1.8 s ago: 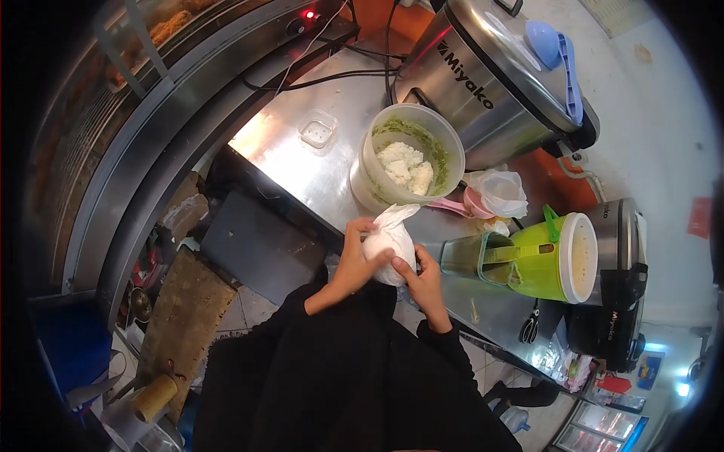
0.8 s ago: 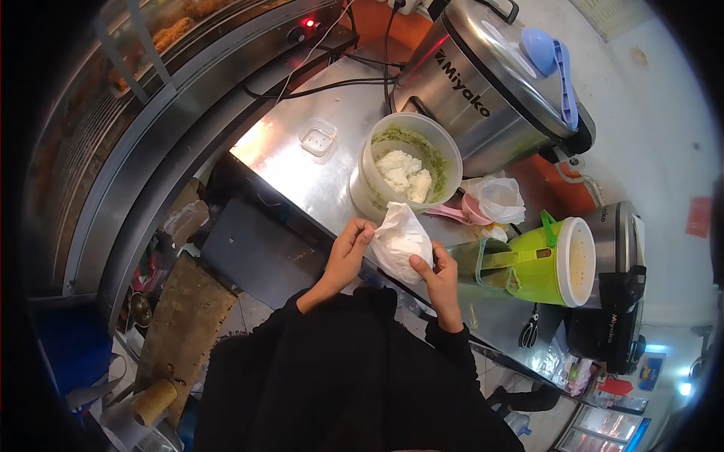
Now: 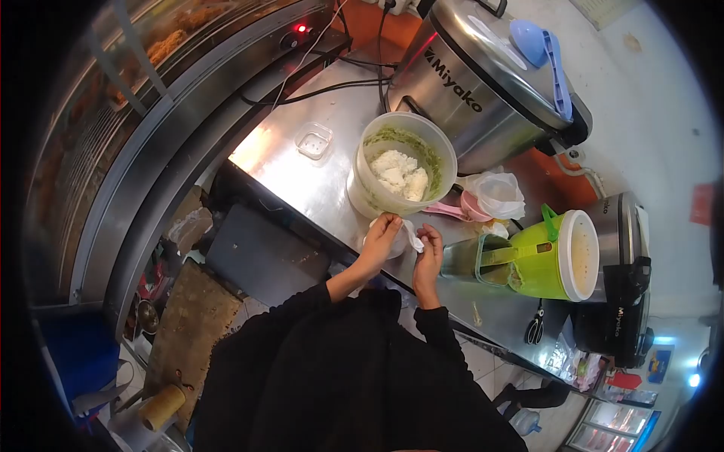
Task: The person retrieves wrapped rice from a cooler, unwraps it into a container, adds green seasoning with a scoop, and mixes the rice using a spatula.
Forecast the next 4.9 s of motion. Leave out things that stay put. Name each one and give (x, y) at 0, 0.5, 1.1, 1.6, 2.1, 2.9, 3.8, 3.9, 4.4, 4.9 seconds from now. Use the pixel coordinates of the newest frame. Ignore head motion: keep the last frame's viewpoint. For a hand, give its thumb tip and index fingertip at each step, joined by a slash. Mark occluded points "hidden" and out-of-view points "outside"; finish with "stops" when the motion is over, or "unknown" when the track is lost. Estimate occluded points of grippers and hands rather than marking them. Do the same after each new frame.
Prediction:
white paper rice wrapper: (402, 237) (398, 241) (406, 241) (419, 240) (448, 129) (437, 127) (429, 140) (427, 142) (420, 143) (424, 150)
left hand: (397, 219)/(401, 222) (389, 230)/(387, 222) (372, 223)/(384, 222) (382, 221)/(391, 217) (444, 113)/(446, 117) (437, 119)/(443, 118) (430, 145)/(427, 131) (427, 159)/(430, 135) (421, 157)/(436, 132) (426, 153)/(435, 136)
right hand: (423, 239)/(423, 226) (382, 264)/(402, 233) (429, 251)/(423, 233) (462, 251)/(450, 222) (456, 131)/(470, 117) (437, 131)/(438, 124) (433, 138)/(436, 137) (430, 136)/(437, 137) (424, 127)/(430, 129) (425, 138)/(432, 136)

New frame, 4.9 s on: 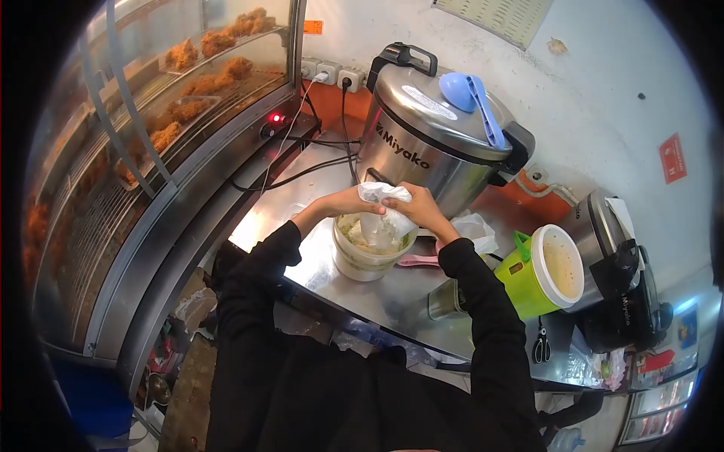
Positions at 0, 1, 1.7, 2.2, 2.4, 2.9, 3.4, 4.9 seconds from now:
left hand: (386, 214)/(393, 197) (373, 172)/(385, 185) (371, 211)/(374, 199) (377, 203)/(372, 190) (376, 206)/(377, 193) (379, 203)/(371, 203) (381, 211)/(377, 205) (375, 191)/(376, 184)
right hand: (385, 201)/(392, 199) (385, 234)/(386, 207) (386, 227)/(383, 208) (393, 210)/(383, 188) (395, 213)/(385, 194) (404, 207)/(400, 200) (403, 202)/(403, 198) (408, 207)/(406, 201)

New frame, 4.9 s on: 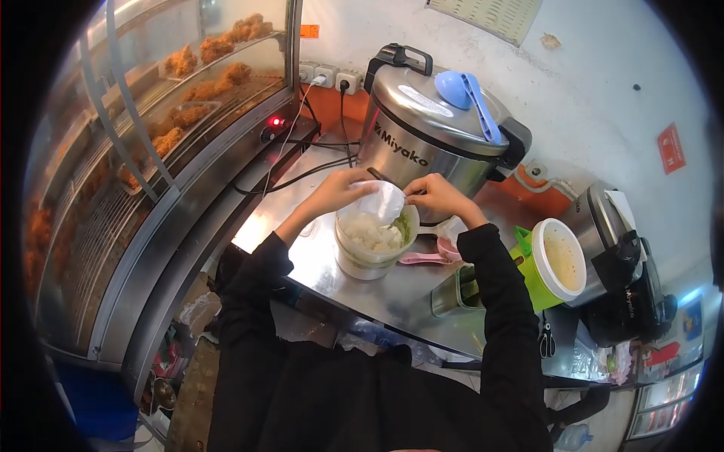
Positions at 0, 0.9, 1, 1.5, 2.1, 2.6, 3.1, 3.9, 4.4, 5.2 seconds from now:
white paper rice wrapper: (379, 202) (378, 185) (386, 185) (468, 217) stops
round translucent plastic tub: (374, 236) (374, 236) (374, 236) (374, 236) (379, 236) (395, 283) (417, 287) stops
long green scoop: (471, 289) (471, 289) (471, 289) (471, 289) (490, 269) (503, 278) (513, 289) (493, 265) (481, 269) (471, 266)
left hand: (375, 189)/(376, 182) (353, 182)/(361, 166) (361, 183)/(369, 164) (363, 218)/(343, 184) (345, 236)/(345, 206) (367, 267)/(374, 245) (391, 269)/(392, 249) (391, 272)/(396, 248) stops
right hand: (408, 204)/(406, 199) (414, 191)/(409, 180) (411, 197)/(406, 176) (491, 208)/(493, 195) (491, 270)/(492, 267) (494, 286)/(490, 292) (545, 299)/(530, 303) (543, 279)/(526, 284) (536, 277)/(520, 284) (528, 266)/(514, 273)

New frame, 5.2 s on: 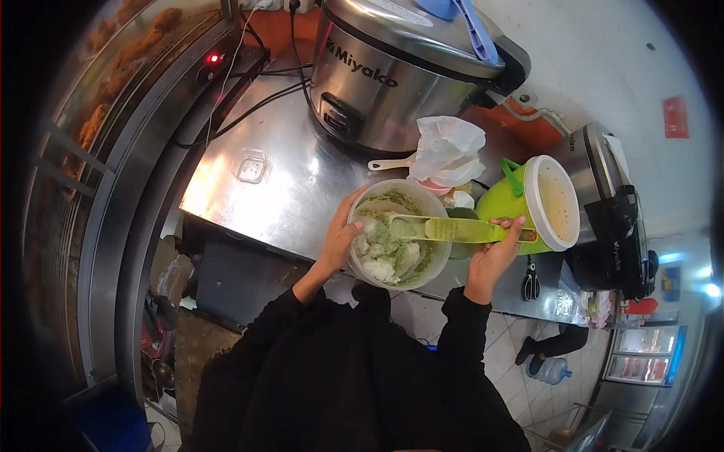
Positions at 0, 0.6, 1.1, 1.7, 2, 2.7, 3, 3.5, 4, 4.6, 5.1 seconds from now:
round translucent plastic tub: (397, 235) (393, 234) (390, 233) (330, 215) stops
long green scoop: (460, 231) (485, 242) (493, 250) (497, 240) stops
white rice spatula: (397, 163) (397, 163) (397, 163) (397, 163) (397, 163) (397, 163) (397, 163) (396, 163) (442, 152) (314, 208) (310, 227)
right hand: (525, 220)/(507, 225) (540, 244)/(524, 247) (532, 251)/(521, 251) (396, 250)/(415, 233) (416, 240)/(430, 226) (375, 181)/(371, 169) (397, 188)/(387, 176) (389, 168)/(391, 163) (524, 132)/(503, 132) (292, 174)/(324, 199) (299, 202)/(335, 229)

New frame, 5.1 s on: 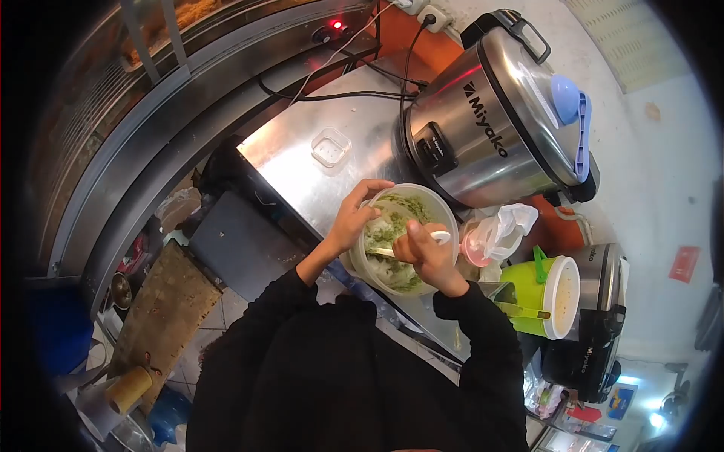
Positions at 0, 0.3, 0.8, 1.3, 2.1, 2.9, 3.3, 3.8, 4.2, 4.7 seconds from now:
round translucent plastic tub: (402, 240) (401, 240) (402, 241) (413, 237) (435, 266) (438, 265) (438, 265) (440, 266) (434, 268) (435, 281)
white rice spatula: (405, 246) (397, 240) (415, 264) (462, 254) (494, 275) (438, 264) (452, 269) (442, 266) (516, 282) (455, 275)
left hand: (376, 212)/(390, 186) (374, 213)/(388, 185) (377, 212)/(390, 186) (381, 219)/(388, 191) (407, 281)/(388, 248) (405, 282)/(387, 247) (406, 283)/(387, 247) (409, 283)/(390, 247) (404, 266)/(393, 229) (414, 256)/(419, 213)
right hand: (414, 222)/(426, 258) (395, 222)/(403, 256) (451, 232)/(451, 271) (483, 232)/(475, 266) (490, 231)/(480, 264) (422, 225)/(424, 251) (436, 227)/(436, 252) (428, 230)/(420, 250) (512, 253)/(512, 280) (442, 254)/(440, 266)

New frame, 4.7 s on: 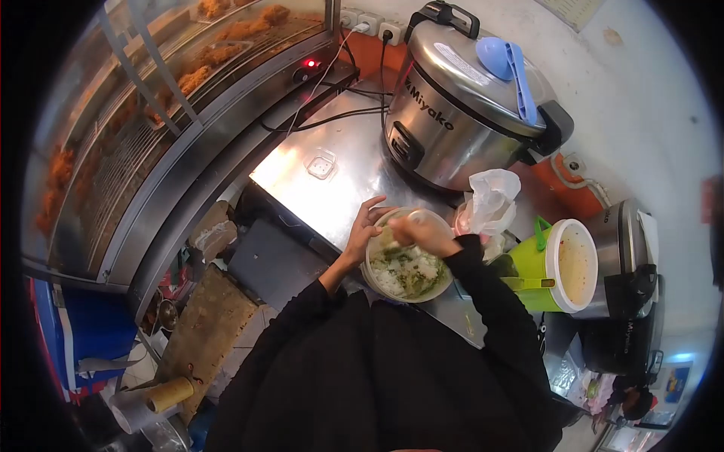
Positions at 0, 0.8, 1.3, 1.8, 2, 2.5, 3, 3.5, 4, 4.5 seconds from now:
round translucent plastic tub: (408, 254) (411, 257) (416, 257) (425, 258) (423, 259) (424, 258) (425, 258) (423, 243) (424, 242) (421, 249)
white rice spatula: (402, 235) (425, 253) (436, 260) (430, 260) (442, 268) (434, 259) (454, 253) (443, 244) (450, 225) (432, 209)
left hand: (381, 231)/(384, 197) (383, 233)/(387, 206) (386, 235)/(392, 210) (397, 234)/(400, 212) (398, 235)/(401, 213) unknown
right hand: (391, 220)/(395, 232) (413, 246)/(429, 262) (429, 255)/(443, 273) (414, 257)/(415, 269) (426, 268)/(423, 278) (415, 254)/(421, 269) (447, 245)/(454, 266) (433, 233)/(431, 244) (447, 213)/(440, 227) (423, 180)/(438, 206)

